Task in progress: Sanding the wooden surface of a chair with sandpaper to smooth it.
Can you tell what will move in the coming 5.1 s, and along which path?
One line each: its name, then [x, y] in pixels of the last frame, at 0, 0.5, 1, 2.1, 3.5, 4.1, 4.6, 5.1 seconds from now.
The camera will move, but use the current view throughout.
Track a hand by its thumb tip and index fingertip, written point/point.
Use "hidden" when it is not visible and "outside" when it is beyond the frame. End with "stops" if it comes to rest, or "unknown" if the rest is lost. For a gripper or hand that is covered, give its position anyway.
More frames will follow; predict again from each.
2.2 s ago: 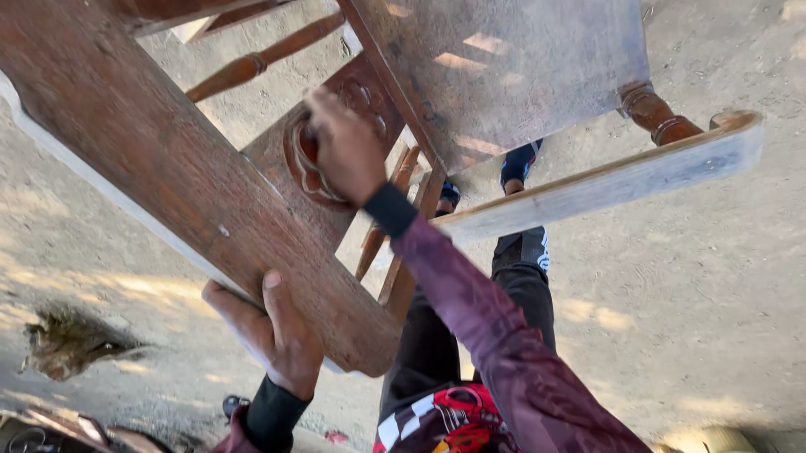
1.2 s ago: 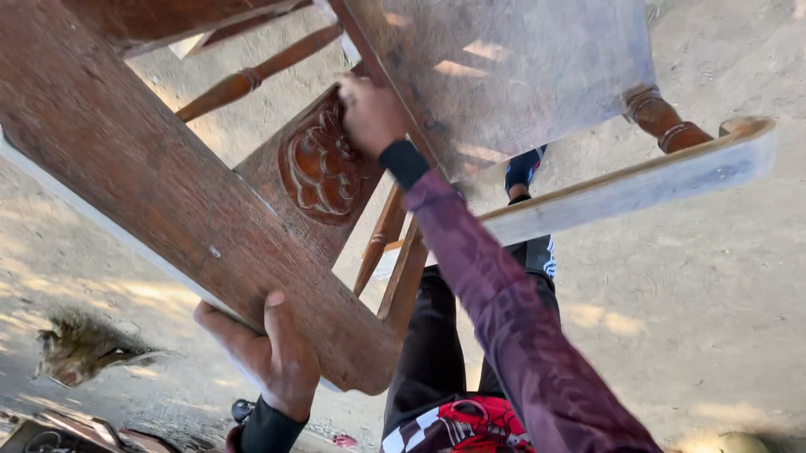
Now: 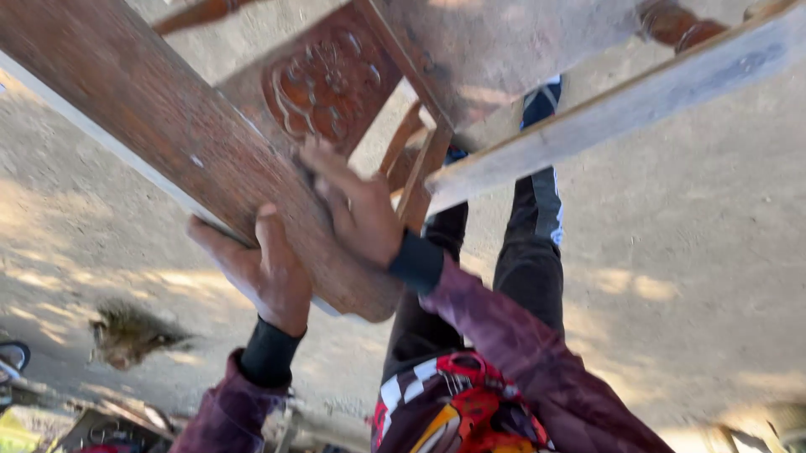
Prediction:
folded piece of sandpaper: [304, 154] [264, 144] [300, 182] [266, 161] [388, 202] [514, 266] [446, 232] [375, 176]
left hand: [268, 196]/[188, 194] [263, 203]/[190, 193] [250, 211]/[194, 199] [238, 201]/[220, 186] [253, 197]/[213, 194] [480, 290]/[477, 286] [320, 248]/[285, 223] [66, 59]/outside
right hand: [317, 187]/[295, 160] [298, 187]/[270, 157] [310, 201]/[284, 174] [292, 181]/[263, 153] [416, 220]/[403, 202] [522, 283]/[519, 262] [439, 246]/[424, 214] [370, 192]/[361, 156]

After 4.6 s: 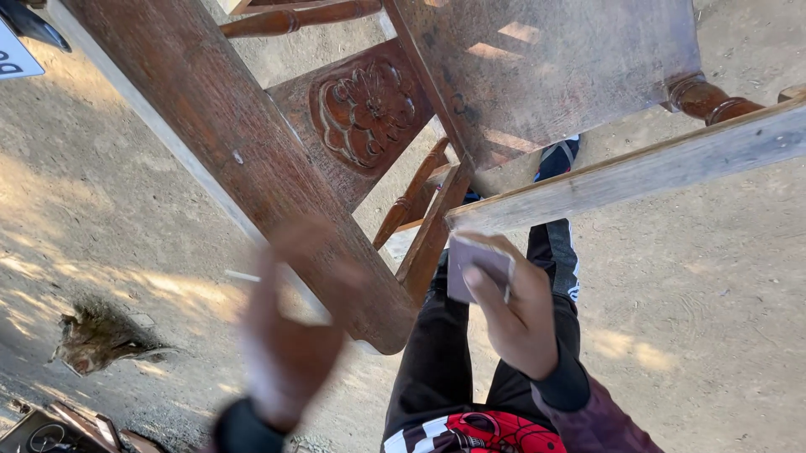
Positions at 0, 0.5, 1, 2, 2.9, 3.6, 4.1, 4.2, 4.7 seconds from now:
folded piece of sandpaper: [479, 268] [409, 203] [328, 169] [346, 174] [316, 217] [324, 182] [322, 190] [305, 199] [300, 201]
left hand: [352, 266]/[324, 234] [136, 49]/outside [123, 46]/outside [121, 45]/outside [123, 48]/outside [115, 44]/outside [115, 45]/outside [116, 44]/outside [108, 48]/outside
right hand: [470, 281]/[457, 247] [402, 219]/[397, 182] [337, 209]/[332, 167] [357, 232]/[345, 181] [341, 244]/[334, 192] [335, 211]/[330, 176] [337, 219]/[331, 178] [324, 229]/[318, 191] [314, 226]/[309, 189]

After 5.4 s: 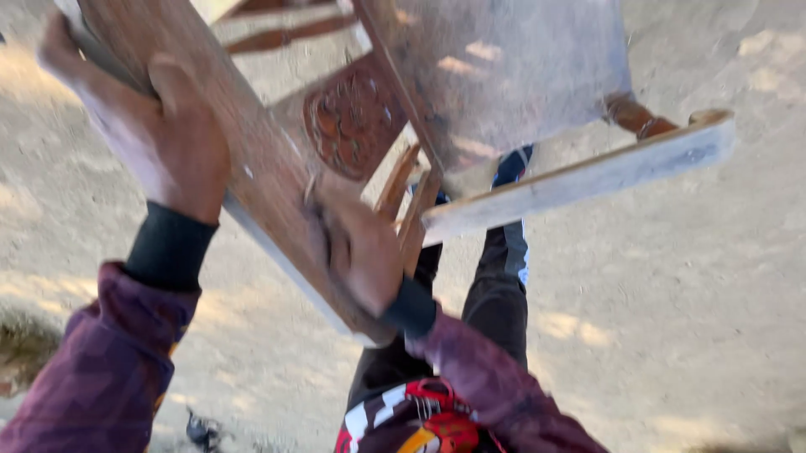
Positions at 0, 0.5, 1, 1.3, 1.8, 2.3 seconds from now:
folded piece of sandpaper: [311, 193] [318, 180] [313, 176] [315, 169] [341, 193] [346, 198]
left hand: [157, 80]/[73, 20] [151, 80]/[71, 25] [153, 79]/[76, 26] [156, 77]/[81, 24] [153, 86]/[75, 41] [145, 79]/[68, 40]
right hand: [327, 227]/[321, 195] [334, 224]/[325, 187] [328, 214]/[320, 181] [327, 210]/[322, 172] [351, 235]/[343, 194] [358, 239]/[355, 197]

